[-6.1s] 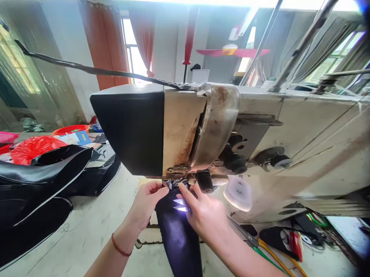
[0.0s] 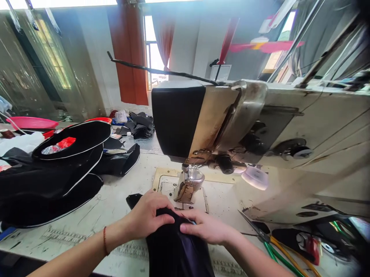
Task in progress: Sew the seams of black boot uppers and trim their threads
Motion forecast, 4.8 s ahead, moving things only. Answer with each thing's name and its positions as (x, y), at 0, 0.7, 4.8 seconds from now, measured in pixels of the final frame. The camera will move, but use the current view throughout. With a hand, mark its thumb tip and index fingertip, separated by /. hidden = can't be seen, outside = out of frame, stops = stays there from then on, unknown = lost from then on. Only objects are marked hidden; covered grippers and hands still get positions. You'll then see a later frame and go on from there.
black boot upper: (173, 245) (190, 201) (212, 198)
small metal thread snips: (225, 203) (217, 191) hidden
left hand: (174, 220)/(175, 217) (188, 174)/(193, 172) (191, 199)/(195, 200)
right hand: (178, 231)/(168, 225) (205, 187)/(197, 185) unknown

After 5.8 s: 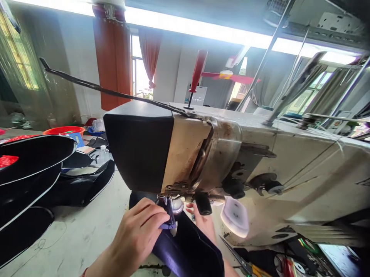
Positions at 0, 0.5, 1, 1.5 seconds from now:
black boot upper: (182, 246) (172, 251) (168, 247) (165, 240)
small metal thread snips: hidden (184, 238) (176, 248) (180, 253)
left hand: (158, 216)/(170, 218) (158, 217)/(164, 222) (162, 224)/(168, 223) (163, 223)/(169, 223)

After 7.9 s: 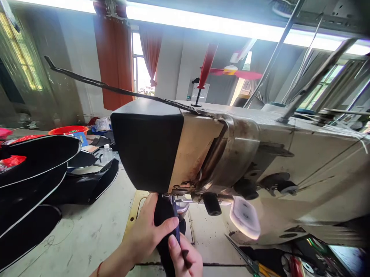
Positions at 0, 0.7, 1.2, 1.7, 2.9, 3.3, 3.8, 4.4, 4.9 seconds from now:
black boot upper: (166, 231) (168, 235) (167, 231) (167, 229) (170, 224) (171, 232) (169, 224) (172, 221) (176, 224)
small metal thread snips: (186, 259) (182, 267) hidden hidden (205, 234) (189, 236) (184, 234) (188, 226) (196, 222)
left hand: (174, 214)/(171, 191) (173, 221)/(169, 197) (173, 213)/(173, 198) (174, 208)/(175, 198) (173, 236)/(152, 205) (144, 239)/(167, 217) (148, 235)/(170, 220) (154, 224)/(171, 212) (157, 220)/(172, 207)
right hand: (170, 234)/(162, 249) (163, 257)/(158, 271) unknown

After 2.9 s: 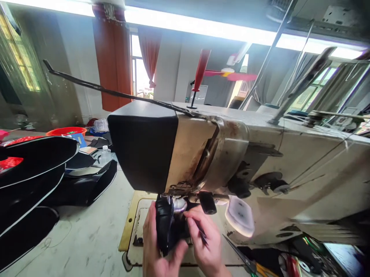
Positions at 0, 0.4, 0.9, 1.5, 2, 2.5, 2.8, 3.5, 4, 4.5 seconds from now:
black boot upper: (168, 227) (169, 235) (167, 227) (170, 224) (173, 226) (171, 224) (167, 222) (169, 226) (167, 221) (167, 213)
small metal thread snips: (202, 236) (186, 239) (182, 237) (186, 228) (194, 224) (190, 242) (183, 242) (184, 239) (187, 236) (186, 230)
left hand: (171, 240)/(150, 208) (141, 242)/(164, 220) (145, 239)/(167, 222) (152, 227)/(168, 215) (154, 223)/(169, 210) (158, 224)/(169, 210) (155, 229)/(165, 218) (159, 240)/(167, 227) (159, 235)/(169, 229) (158, 228)/(168, 220)
right hand: (191, 223)/(184, 219) (184, 221)/(174, 213) (181, 220)/(170, 216) (181, 216)/(173, 207) (186, 216)/(181, 209) (171, 233)/(169, 228) (164, 233)/(159, 223) (168, 233)/(174, 241) (170, 223)/(173, 244) (170, 215)/(169, 237)

